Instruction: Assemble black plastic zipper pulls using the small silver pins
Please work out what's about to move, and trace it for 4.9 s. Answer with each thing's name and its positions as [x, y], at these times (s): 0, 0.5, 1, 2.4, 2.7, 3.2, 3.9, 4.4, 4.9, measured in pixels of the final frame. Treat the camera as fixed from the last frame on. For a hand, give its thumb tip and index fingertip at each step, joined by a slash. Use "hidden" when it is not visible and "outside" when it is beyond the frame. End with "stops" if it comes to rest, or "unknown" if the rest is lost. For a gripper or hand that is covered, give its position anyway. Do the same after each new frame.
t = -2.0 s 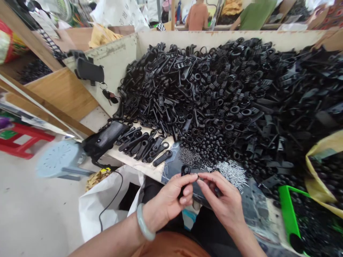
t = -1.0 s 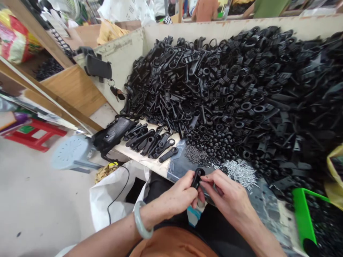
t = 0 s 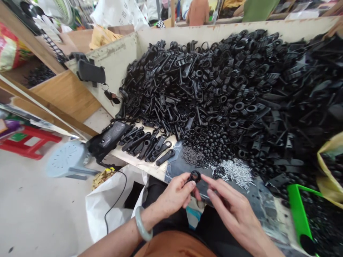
left hand: [199, 180]/[199, 186] [198, 179]/[198, 184] [197, 179]/[197, 184] [194, 178]/[192, 184] [193, 178]/[193, 183] [193, 179]/[193, 184] [194, 178]/[191, 185] [195, 177]/[192, 182] [194, 178]/[191, 180]
right hand: [211, 191]/[200, 178] [210, 193]/[198, 180] [209, 191]/[196, 182] [204, 185]/[192, 186] [203, 186]/[191, 184] [203, 190]/[193, 184] [201, 187]/[192, 187] [207, 192]/[194, 181] [201, 188]/[191, 187]

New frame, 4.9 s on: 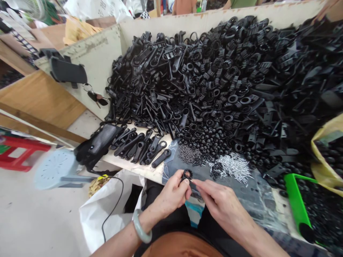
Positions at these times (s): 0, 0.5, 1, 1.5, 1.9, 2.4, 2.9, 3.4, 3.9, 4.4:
black plastic zipper pull with ring end: [185, 178] [185, 179] [185, 178] [172, 163] [194, 170] [195, 178] [197, 182] [191, 173] [188, 172] [197, 177]
small dark-handled metal pick tool: hidden hidden hidden [268, 144] [241, 131] [253, 139] [213, 183] hidden hidden hidden
left hand: [192, 178]/[190, 180] [188, 182]/[189, 182] [193, 181]/[190, 182] [178, 165]/[177, 163] [198, 164]/[199, 160] [193, 168]/[199, 168] [207, 176]/[202, 170] [203, 169]/[193, 161] [201, 166]/[191, 161] [197, 171]/[198, 167]
right hand: [200, 188]/[189, 187] [205, 192]/[193, 188] [205, 188]/[198, 190] [266, 146]/[259, 143] [236, 131]/[236, 134] [238, 139]/[241, 145] [211, 183]/[204, 181] [212, 174]/[199, 167] [214, 186]/[206, 173] [208, 195]/[202, 182]

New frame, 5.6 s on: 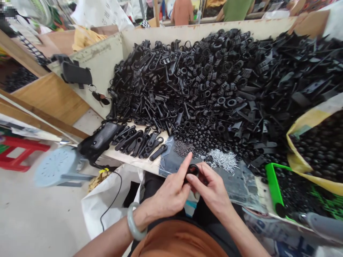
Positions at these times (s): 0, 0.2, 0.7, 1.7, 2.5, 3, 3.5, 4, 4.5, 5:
black plastic zipper pull with ring end: [192, 173] [197, 172] [200, 169] [199, 190] [205, 206] [222, 243] [209, 212] [167, 153] [142, 142] [142, 147]
left hand: [190, 184]/[189, 153] [196, 178]/[190, 150] [199, 176]/[204, 165] [203, 198]/[206, 178] [204, 226]/[205, 221] outside/[227, 237] [202, 230]/[212, 214] [169, 158]/[171, 157] [145, 143]/[144, 140] [144, 153]/[144, 140]
right hand: [190, 174]/[192, 179] [196, 172]/[196, 172] [199, 169]/[198, 170] [195, 192]/[194, 192] [198, 215]/[190, 189] unknown

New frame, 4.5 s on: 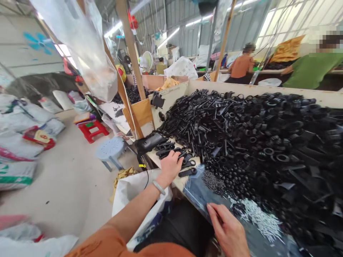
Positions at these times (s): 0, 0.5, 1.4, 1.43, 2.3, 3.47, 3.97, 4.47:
black plastic zipper pull with ring end: hidden hidden hidden hidden [213, 175] [221, 197] [225, 219] [226, 213]
small dark-handled metal pick tool: hidden hidden [215, 150] [215, 151] [244, 151] [245, 212] hidden hidden
left hand: [182, 157]/[181, 155] [177, 165]/[182, 155] [178, 161]/[181, 150] [178, 161]/[181, 150] [216, 163]/[224, 172] [229, 202]/[233, 205] [228, 223]/[235, 219] [227, 213]/[233, 219]
right hand: [211, 208]/[207, 207] [185, 163]/[182, 161] [212, 152]/[216, 147] [213, 152]/[216, 147] [243, 152]/[240, 151] [233, 199]/[228, 201] unknown

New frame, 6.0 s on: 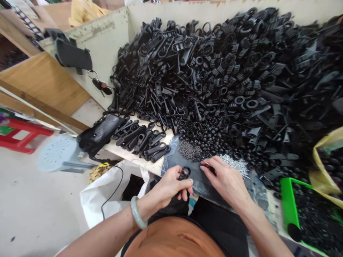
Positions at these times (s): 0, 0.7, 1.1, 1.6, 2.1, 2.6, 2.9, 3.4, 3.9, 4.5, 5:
black plastic zipper pull with ring end: [183, 178] [174, 165] [177, 166] [186, 159] [184, 158] [174, 161] [187, 166] [189, 162] [184, 158] [184, 169] [184, 176]
small dark-handled metal pick tool: [210, 169] [228, 170] [215, 168] hidden hidden hidden hidden hidden hidden [216, 175] [219, 181]
left hand: [197, 181]/[187, 177] [185, 167]/[178, 168] [180, 166]/[180, 170] [184, 160]/[186, 161] [183, 159]/[185, 158] [177, 162]/[179, 162] [188, 167]/[189, 166] [188, 164]/[189, 164] [187, 158]/[187, 160] [200, 165]/[191, 171] [202, 170]/[193, 173]
right hand: [203, 165]/[202, 166] [220, 164]/[215, 164] [207, 163]/[207, 169] [206, 178]/[200, 178] [204, 175]/[200, 176] [206, 175]/[200, 175] [206, 175]/[199, 174] [208, 173]/[201, 175] [208, 173]/[203, 173] [203, 169]/[199, 167] [203, 173]/[200, 172]

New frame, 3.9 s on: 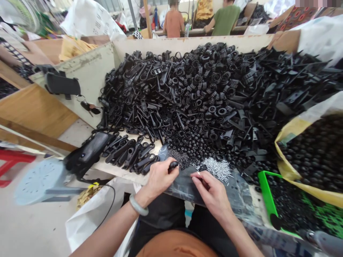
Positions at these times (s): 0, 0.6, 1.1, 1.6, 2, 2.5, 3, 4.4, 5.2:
black plastic zipper pull with ring end: [173, 166] [171, 176] [172, 183] [178, 191] [185, 193] [184, 188] [183, 180] [180, 177] [178, 176]
small dark-handled metal pick tool: hidden [199, 179] [202, 184] [206, 189] [209, 189] [204, 191] [203, 193] hidden hidden
left hand: [175, 166]/[176, 168] [184, 170]/[178, 178] [186, 175]/[180, 179] [191, 178]/[185, 186] [192, 204]/[190, 189] [192, 197]/[193, 189] [189, 187]/[190, 185] [184, 177]/[186, 181] [182, 176]/[183, 177]
right hand: [195, 177]/[191, 179] [188, 174]/[185, 173] [189, 178]/[187, 178] [194, 183]/[191, 180] [196, 184]/[194, 182] [192, 186]/[190, 183] [194, 187]/[185, 183] [194, 187]/[183, 180] [192, 187]/[181, 180]

